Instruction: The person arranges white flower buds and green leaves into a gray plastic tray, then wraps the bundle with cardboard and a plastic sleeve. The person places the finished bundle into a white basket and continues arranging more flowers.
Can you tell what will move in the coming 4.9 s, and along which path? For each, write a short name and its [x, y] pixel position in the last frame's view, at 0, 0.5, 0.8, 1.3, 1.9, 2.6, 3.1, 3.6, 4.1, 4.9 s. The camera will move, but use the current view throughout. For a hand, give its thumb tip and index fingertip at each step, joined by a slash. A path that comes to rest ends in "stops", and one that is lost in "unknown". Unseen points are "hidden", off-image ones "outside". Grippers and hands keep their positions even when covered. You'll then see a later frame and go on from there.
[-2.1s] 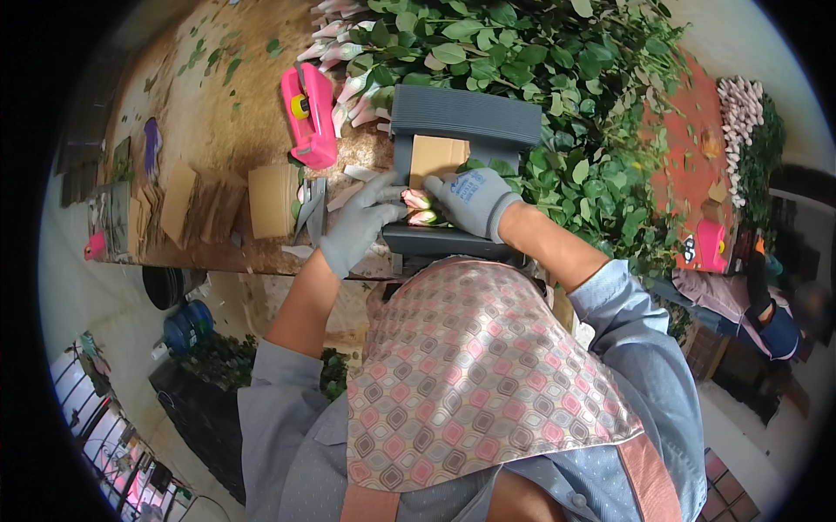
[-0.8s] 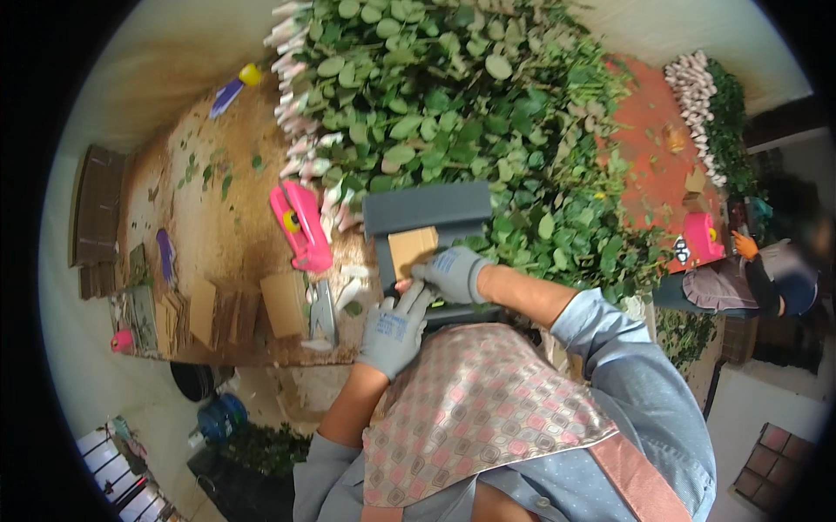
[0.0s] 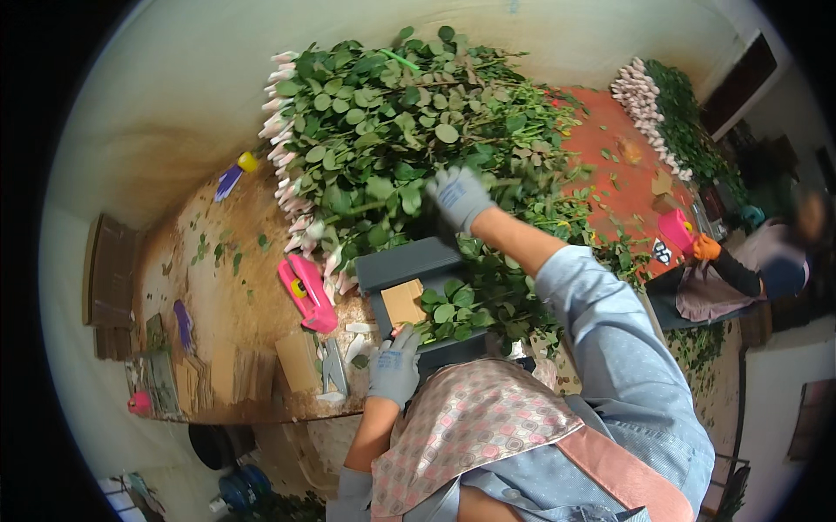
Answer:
pink rose with leafy stem: [425, 201] [449, 124] [462, 236] [466, 285] [479, 298] [476, 304] [473, 301] [473, 301] [473, 301] hidden
pink rose with leafy stem: hidden hidden hidden hidden hidden hidden [416, 205] [443, 203] [450, 262] [473, 272]
left hand: [412, 360]/[416, 337] [415, 359]/[420, 337] [415, 362]/[419, 340] [416, 361]/[420, 339] [405, 342]/[400, 324] [402, 361]/[398, 325] [413, 363]/[412, 327] stops
right hand: [443, 200]/[437, 188] [529, 149]/[511, 116] [541, 219]/[514, 203] [485, 278]/[464, 257] [419, 312]/[406, 308] [415, 317]/[410, 313] [410, 208]/[406, 197] [469, 200]/[458, 190] [509, 260]/[494, 251] [429, 291]/[422, 279]

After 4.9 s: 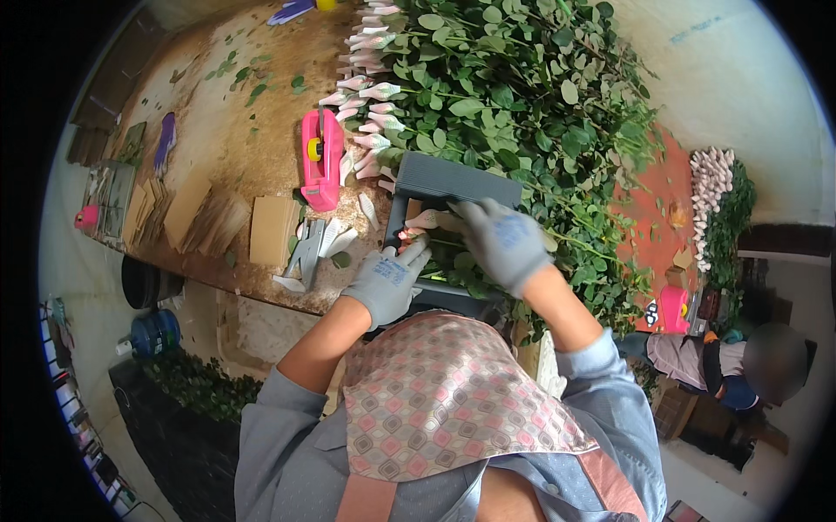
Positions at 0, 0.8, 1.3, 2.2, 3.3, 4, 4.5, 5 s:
pink rose with leafy stem: hidden hidden hidden hidden [502, 168] [512, 136] [522, 132] [503, 229]
left hand: [409, 292]/[424, 252] [417, 279]/[422, 245] [369, 216]/[370, 213] [400, 259]/[415, 242] [403, 265]/[422, 240] [407, 262]/[425, 238] stops
right hand: [469, 228]/[468, 212] [439, 228]/[433, 214] [439, 221]/[432, 210] [434, 235]/[431, 220] [516, 182]/[518, 169] [562, 155]/[552, 130] [618, 139]/[613, 111] [582, 253]/[579, 230]

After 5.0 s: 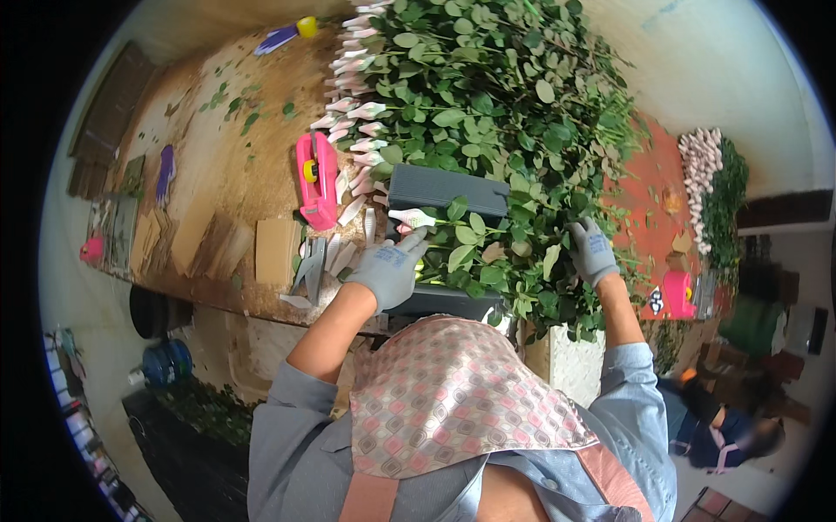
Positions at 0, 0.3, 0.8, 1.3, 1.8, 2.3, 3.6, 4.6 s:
dark gray corrugated wrapping sheet: [444, 232] [444, 232] [444, 232] [444, 232] [444, 232] [444, 232] [444, 232] [431, 251]
left hand: [408, 269]/[422, 245] [404, 271]/[417, 248] [404, 271]/[417, 249] [387, 226]/[385, 212] [314, 235]/[310, 229] [406, 264]/[415, 247] [408, 249]/[414, 220] [414, 300]/[418, 269]
right hand: [576, 246]/[571, 224] [503, 245]/[503, 222] [423, 226]/[430, 215] [431, 222]/[432, 212] [434, 221]/[426, 204] [434, 229]/[419, 207] [515, 244]/[528, 225] [472, 229]/[472, 222]

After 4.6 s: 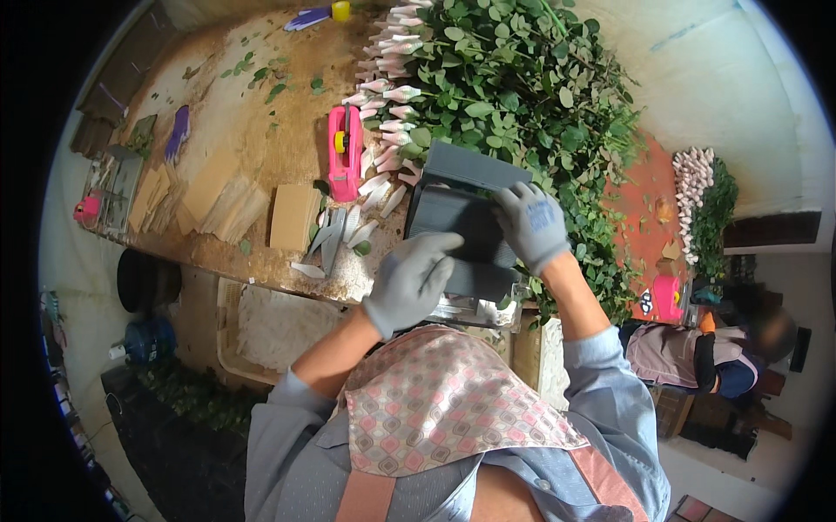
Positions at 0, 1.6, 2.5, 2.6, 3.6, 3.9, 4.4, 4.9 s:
dark gray corrugated wrapping sheet: [466, 222] [456, 227] [458, 224] [461, 223] [466, 225] [464, 228] [451, 227] [442, 231]
handful of white bud sleeves: [370, 209] [348, 221] [352, 228] [357, 232] hidden hidden hidden hidden
left hand: [450, 263]/[456, 235] [353, 229]/[347, 216] [372, 241]/[361, 230] [374, 247]/[365, 234] [334, 349]/[331, 333] [387, 348]/[377, 343] [375, 375]/[371, 364] [359, 327]/[349, 307]
right hand: [500, 208]/[500, 202] [449, 217]/[439, 192] [454, 214]/[443, 189] [454, 214]/[443, 189] [463, 212]/[450, 188] [455, 218]/[445, 193] [436, 221]/[431, 197] [429, 222]/[427, 200]

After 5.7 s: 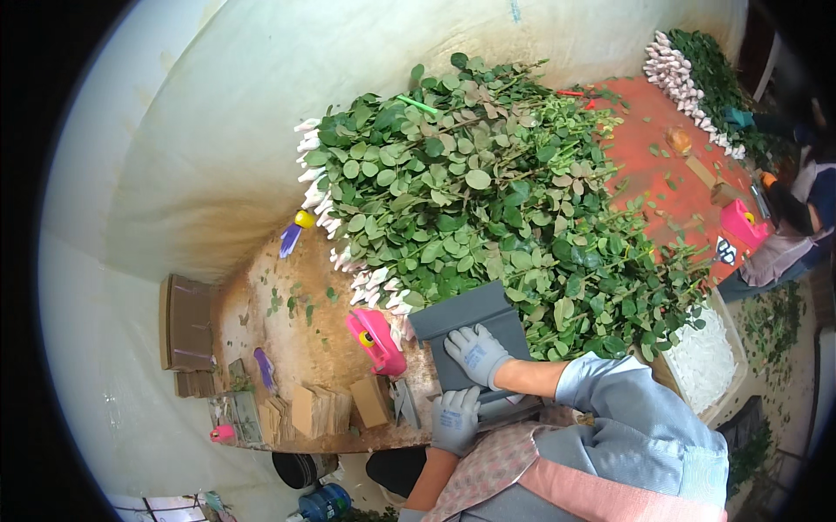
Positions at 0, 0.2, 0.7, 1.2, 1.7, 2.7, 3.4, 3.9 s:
brown cardboard rectangle: [370, 401] [370, 401] [370, 401] [371, 395] [353, 400] [465, 365] stops
left hand: [478, 403]/[478, 390] [480, 406]/[484, 394] [484, 410]/[484, 395] [391, 399]/[357, 396] [372, 409]/[339, 404] [456, 385]/[452, 373] [471, 409]/[472, 384] [468, 408]/[469, 383]
right hand: [462, 357]/[452, 343] [466, 360]/[454, 344] [467, 362]/[454, 348] [481, 354]/[461, 338] [479, 356]/[460, 341] [475, 354]/[496, 364] [461, 319]/[466, 309] [507, 283]/[507, 276]

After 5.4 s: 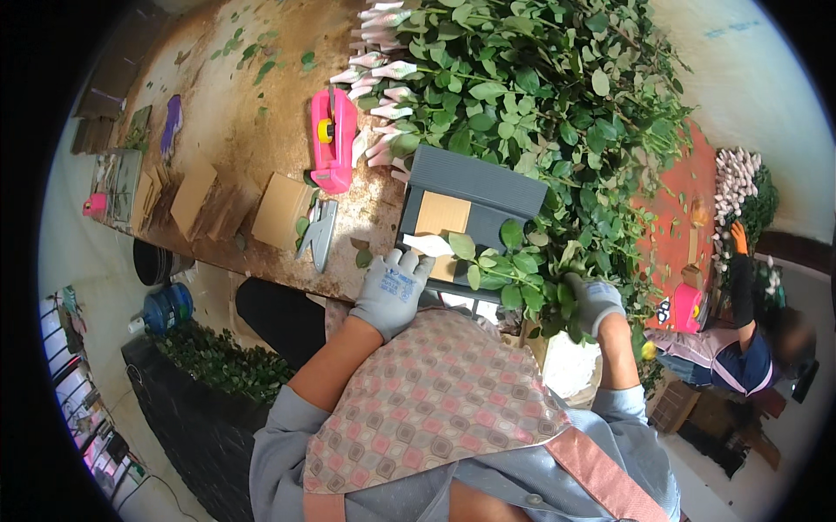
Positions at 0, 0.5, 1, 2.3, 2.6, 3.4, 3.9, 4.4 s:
pink rose with leafy stem: [509, 268] [512, 271] [511, 292] [503, 287] [503, 287] [523, 274] [522, 287] [514, 288]
white bud sleeve: [426, 244] [419, 235] [412, 275] [374, 225] stops
left hand: [414, 284]/[427, 258] [414, 292]/[423, 263] [396, 270]/[389, 264] [414, 286]/[426, 271] [407, 292]/[408, 270] [430, 288]/[429, 260] [451, 288]/[456, 263] [444, 287]/[448, 262]
right hand: [573, 302]/[573, 280] [441, 252]/[448, 236] [446, 276]/[436, 262] [511, 93]/[508, 80] [460, 176]/[457, 156] [469, 270]/[464, 255] [461, 274]/[456, 259] [460, 273]/[451, 258]

